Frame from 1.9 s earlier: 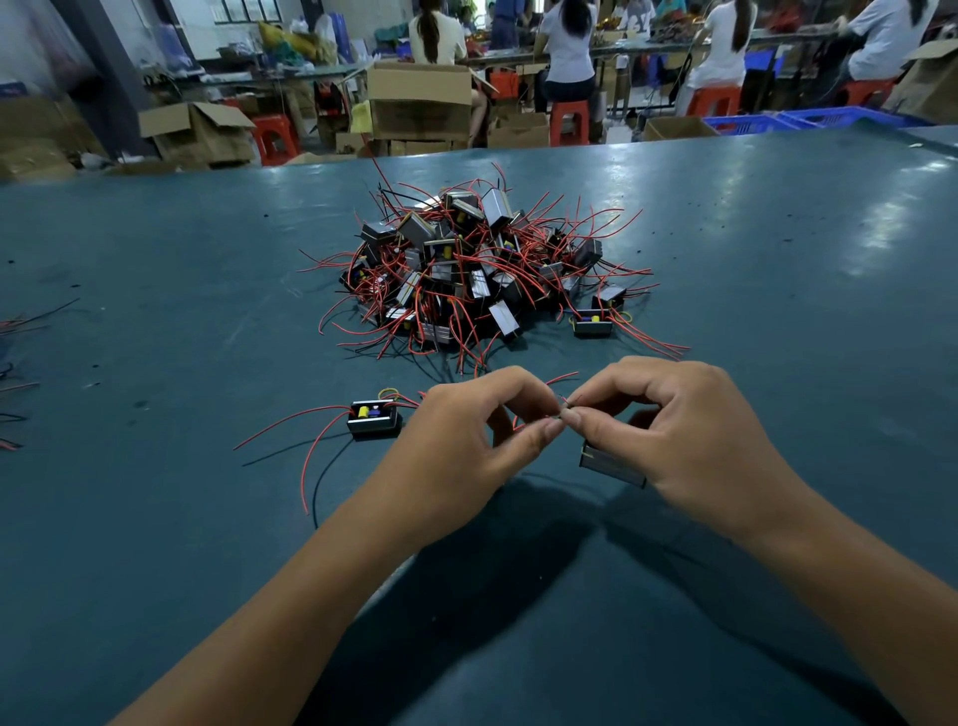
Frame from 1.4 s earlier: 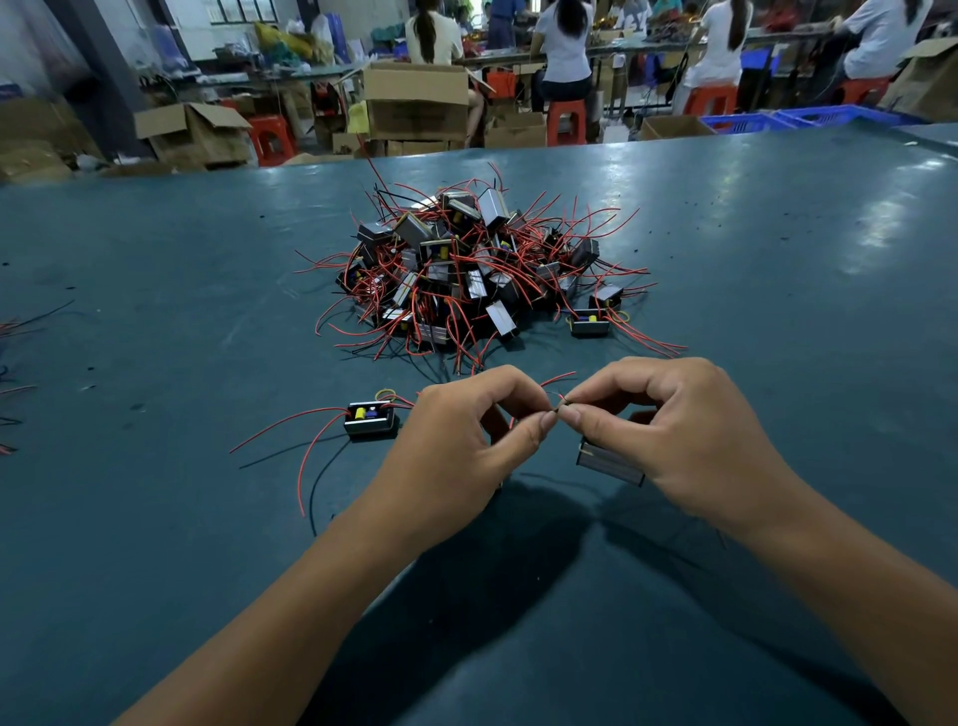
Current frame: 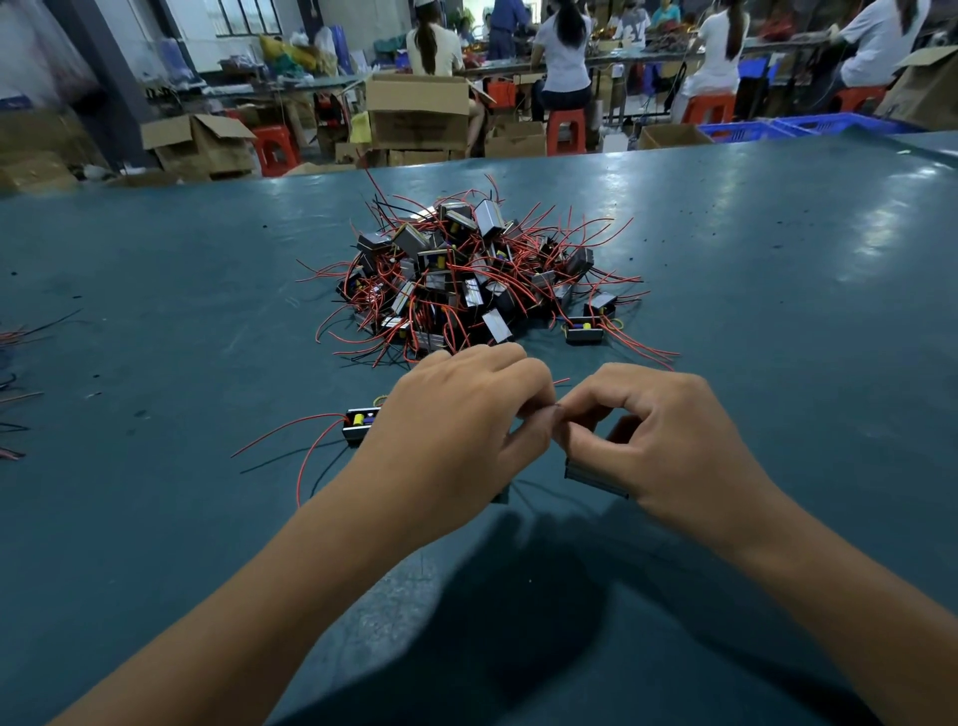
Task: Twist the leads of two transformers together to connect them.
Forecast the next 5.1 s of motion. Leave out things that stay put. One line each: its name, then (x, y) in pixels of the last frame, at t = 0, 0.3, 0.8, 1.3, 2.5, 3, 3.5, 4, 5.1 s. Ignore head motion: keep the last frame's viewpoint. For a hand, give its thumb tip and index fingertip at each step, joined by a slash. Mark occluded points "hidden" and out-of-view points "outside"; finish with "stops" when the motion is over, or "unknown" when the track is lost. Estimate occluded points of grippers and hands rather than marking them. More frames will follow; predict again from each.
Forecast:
small black transformer with red and black leads: (500, 493) (500, 496) (497, 476) (494, 462) (504, 470) (498, 467) (508, 470) (504, 469) (493, 445)
small black transformer with red and black leads: (599, 473) (595, 475) (596, 448) (609, 442) (600, 456) (603, 455) (601, 452) (597, 455) (613, 440)
left hand: (557, 403)/(541, 413) (552, 408)/(542, 423) (530, 420)/(532, 453) (533, 409)/(532, 404) (531, 428)/(528, 449) (536, 422)/(535, 419) (541, 417)/(531, 422) (542, 431)/(530, 457) (538, 434)/(562, 411)
right hand: (555, 429)/(548, 433) (556, 433)/(546, 433) (550, 428)/(549, 435) (556, 421)/(553, 425) (550, 436)/(556, 445) (553, 435)/(553, 440) (553, 434)/(556, 441) (548, 441)/(551, 450) (564, 425)/(567, 432)

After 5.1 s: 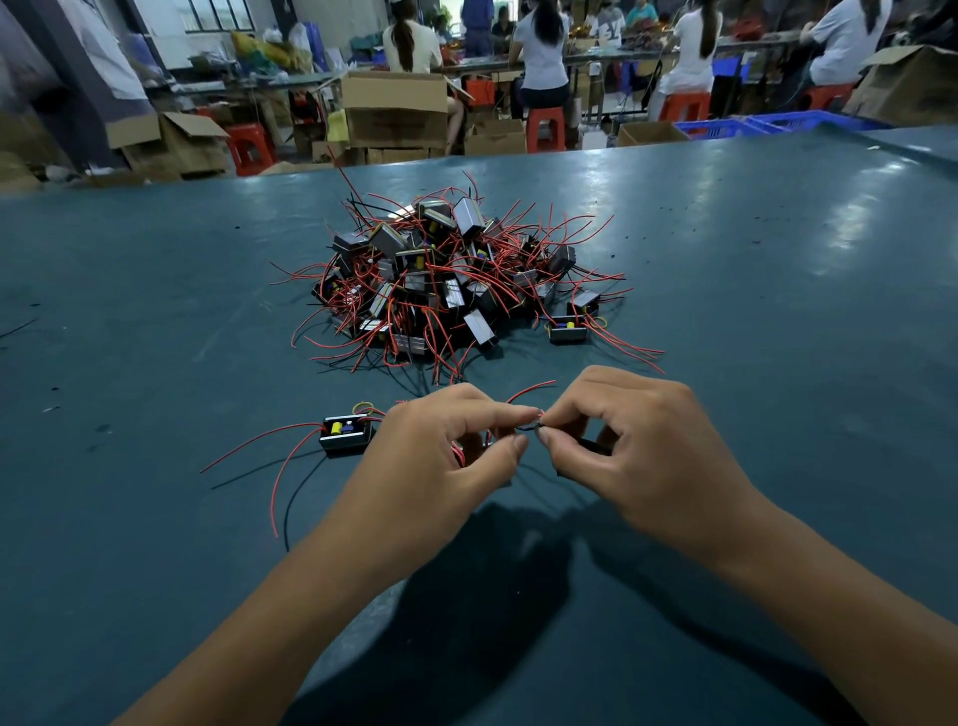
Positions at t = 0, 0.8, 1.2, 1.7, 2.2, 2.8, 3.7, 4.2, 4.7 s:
small black transformer with red and black leads: (474, 452) (498, 479) (497, 476) (484, 464) (456, 495) (422, 530) stops
small black transformer with red and black leads: (597, 443) (583, 455) (582, 458) (595, 443) (590, 467) (577, 492) (577, 492) (577, 492) (579, 478)
left hand: (521, 439)/(544, 415) (520, 429)/(519, 465) (518, 440)/(519, 461) (516, 448)/(507, 445) (508, 441)/(513, 431) (481, 437)/(481, 443) (515, 445)/(510, 451) (508, 438)/(498, 451) (498, 420)/(496, 434)
right hand: (547, 429)/(551, 436) (539, 429)/(548, 440) (539, 434)/(548, 445) (545, 433)/(555, 435) (547, 472)/(547, 466) (542, 449)/(528, 430) (544, 448)/(532, 444) (560, 407)/(570, 418) (526, 472)/(539, 483)

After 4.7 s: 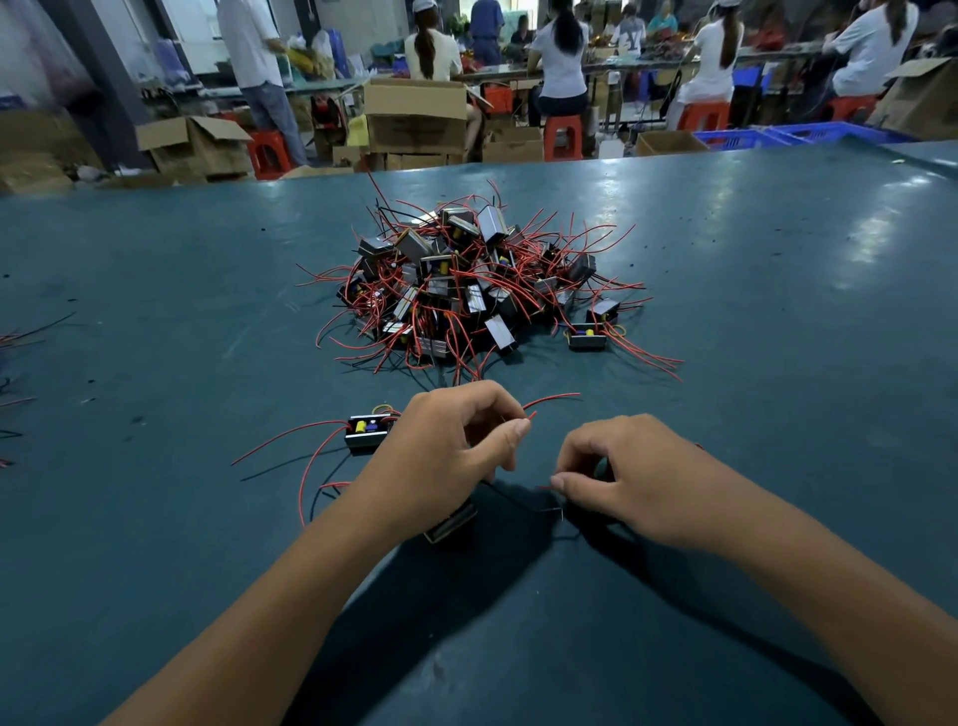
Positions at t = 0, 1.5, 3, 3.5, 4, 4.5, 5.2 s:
small black transformer with red and black leads: (451, 522) (473, 535) (477, 541) (496, 592) (497, 591) (496, 589) (503, 575)
small black transformer with red and black leads: (602, 482) (607, 480) (611, 458) (620, 460) (622, 469) (613, 471) (625, 460)
left hand: (524, 422)/(521, 435) (547, 420)/(547, 432) (553, 422)/(547, 440) (540, 424)/(537, 420) (554, 437)/(543, 437) (553, 437)/(549, 467) (541, 437)/(553, 422)
right hand: (549, 475)/(562, 486) (558, 415)/(556, 417) (559, 440)/(565, 447) (566, 443)/(575, 448) (568, 451)/(570, 456) (569, 442)/(578, 453) (572, 440)/(581, 446)

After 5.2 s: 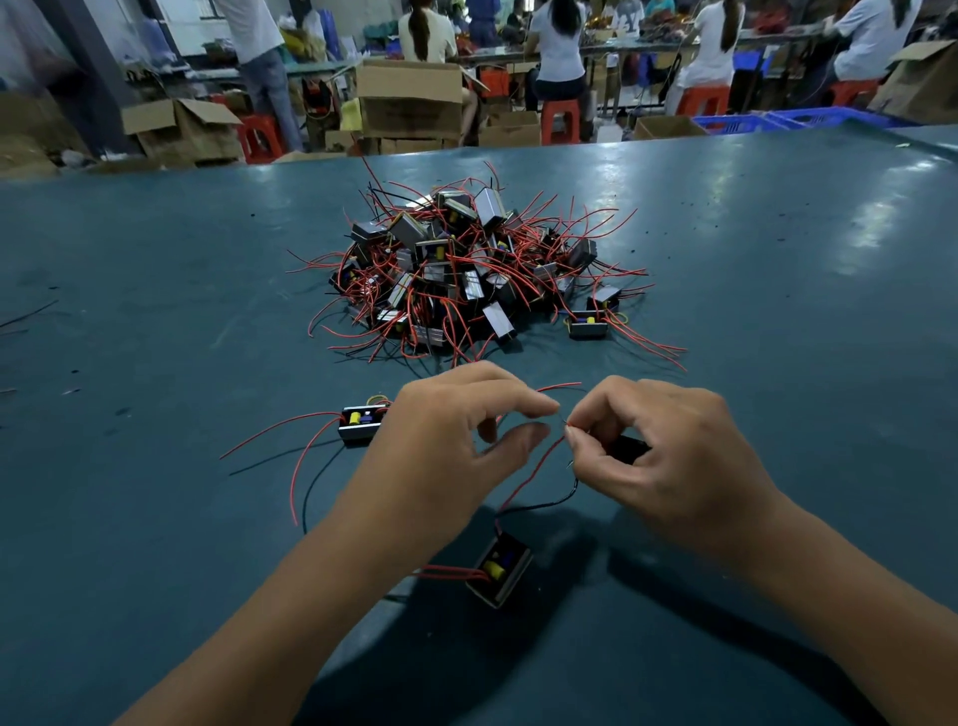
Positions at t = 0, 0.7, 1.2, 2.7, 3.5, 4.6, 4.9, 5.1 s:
small black transformer with red and black leads: (500, 569) (493, 573) (492, 570) (495, 564) (492, 526) (488, 506) stops
small black transformer with red and black leads: (627, 451) (629, 462) (616, 469) (624, 450) (630, 433) (623, 455) stops
left hand: (540, 427)/(552, 411) (554, 414)/(544, 421) (551, 433)/(541, 466) (548, 436)/(550, 441) (538, 451)/(529, 452) (512, 433)/(506, 442) (506, 427)/(506, 432) (501, 423)/(504, 425)
right hand: (572, 429)/(581, 436) (575, 438)/(578, 445) (565, 442)/(572, 450) (568, 425)/(573, 432) (570, 432)/(559, 430) (572, 440)/(568, 436) (573, 436)/(563, 431) (572, 437)/(553, 422)

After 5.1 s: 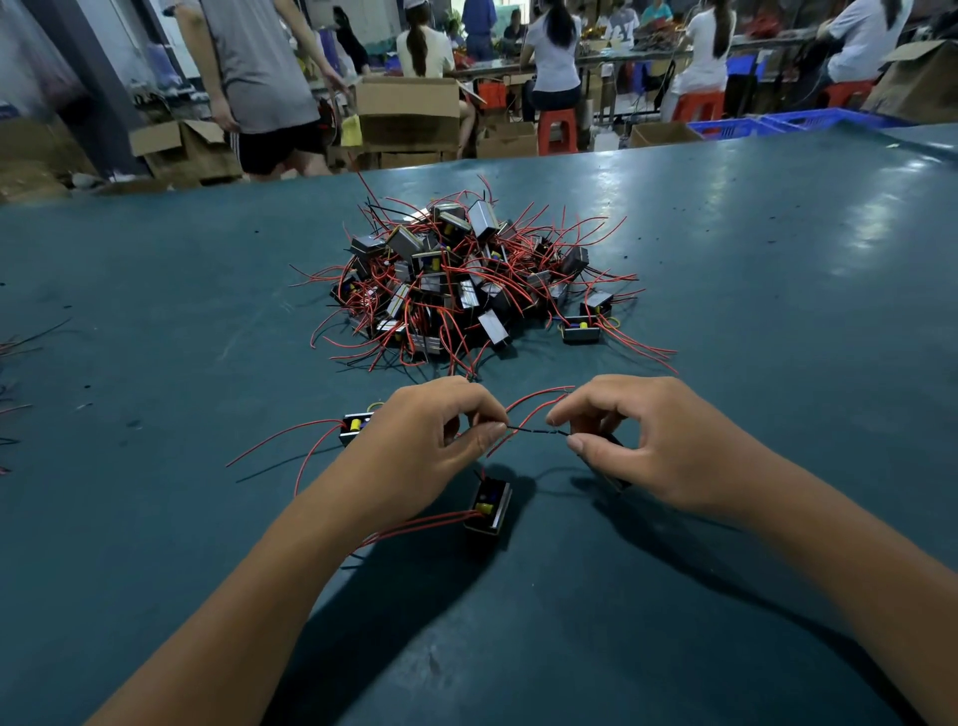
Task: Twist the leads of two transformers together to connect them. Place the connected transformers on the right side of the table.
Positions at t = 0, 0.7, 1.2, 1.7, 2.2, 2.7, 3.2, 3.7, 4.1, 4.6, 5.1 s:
small black transformer with red and black leads: (488, 506) (480, 481) (539, 451) (571, 434) (602, 414) (726, 273) stops
small black transformer with red and black leads: (614, 457) (640, 422) (579, 441) (602, 425) (634, 404) (706, 324) (765, 258) stops
small black transformer with red and black leads: (356, 428) (356, 428) (356, 428) (356, 428) (356, 428) (356, 428) (360, 399) (470, 423) (490, 449) (483, 486) (477, 491)
left hand: (502, 426)/(504, 428) (497, 489)/(494, 433) (560, 461)/(533, 404) (539, 470)/(554, 382) (507, 431)/(515, 362) (344, 350)/(351, 343) (391, 410)/(380, 398) (489, 440)/(472, 415) (507, 468)/(493, 438) (498, 506)/(502, 473) (500, 500)/(493, 466)
right hand: (571, 438)/(552, 423) (617, 428)/(608, 370) (555, 439)/(576, 433) (569, 439)/(580, 416) (591, 406)/(612, 409) (716, 253)/(739, 248) (599, 364)/(599, 342) (535, 411)/(536, 397) (522, 431)/(536, 445) (558, 467)/(560, 483) (562, 464)/(583, 483)

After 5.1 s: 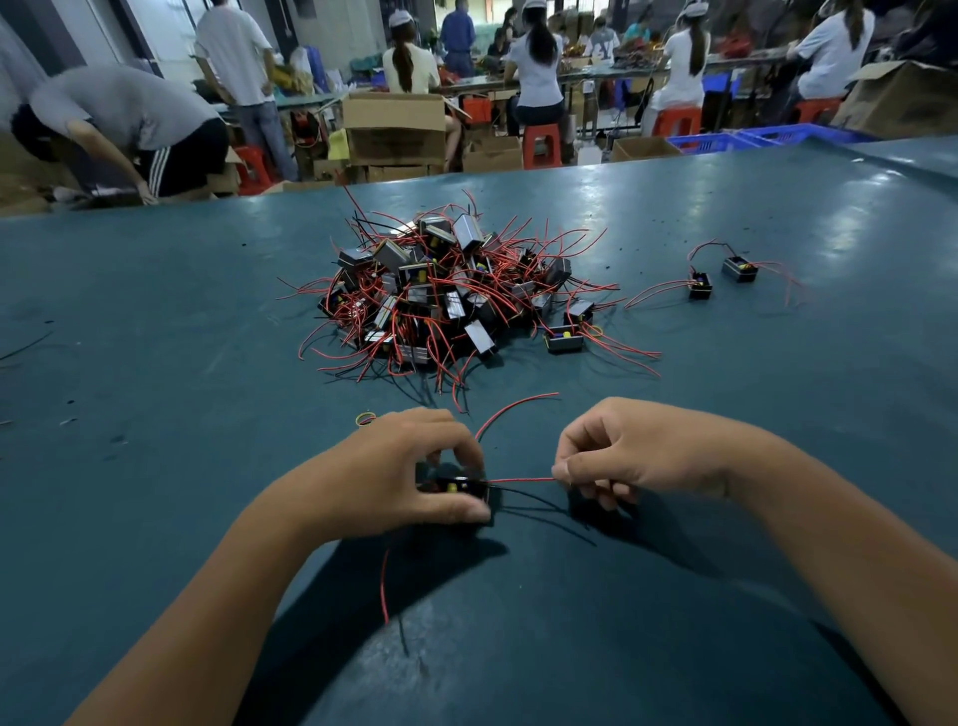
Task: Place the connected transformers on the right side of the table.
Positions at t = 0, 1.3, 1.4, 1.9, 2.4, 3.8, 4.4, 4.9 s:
small black transformer with red and black leads: (464, 495) (462, 491) (457, 481) (463, 417) (453, 425) (639, 417) (812, 406) (812, 406)
small black transformer with red and black leads: (564, 340) (564, 340) (564, 340) (564, 340) (564, 340) (564, 340) (561, 333) (520, 395)
left hand: (488, 506)/(481, 472) (497, 505)/(494, 463) (489, 492)/(479, 468) (469, 425)/(487, 417) (482, 410)/(463, 422) (407, 412)/(401, 402) (391, 405)/(391, 409) (477, 404)/(477, 400)
right hand: (549, 469)/(569, 487) (567, 440)/(578, 449) (565, 434)/(576, 444) (562, 357)/(560, 382) (572, 336)/(555, 400) (622, 422)/(658, 418) (562, 343)/(559, 313) (501, 419)/(515, 388)

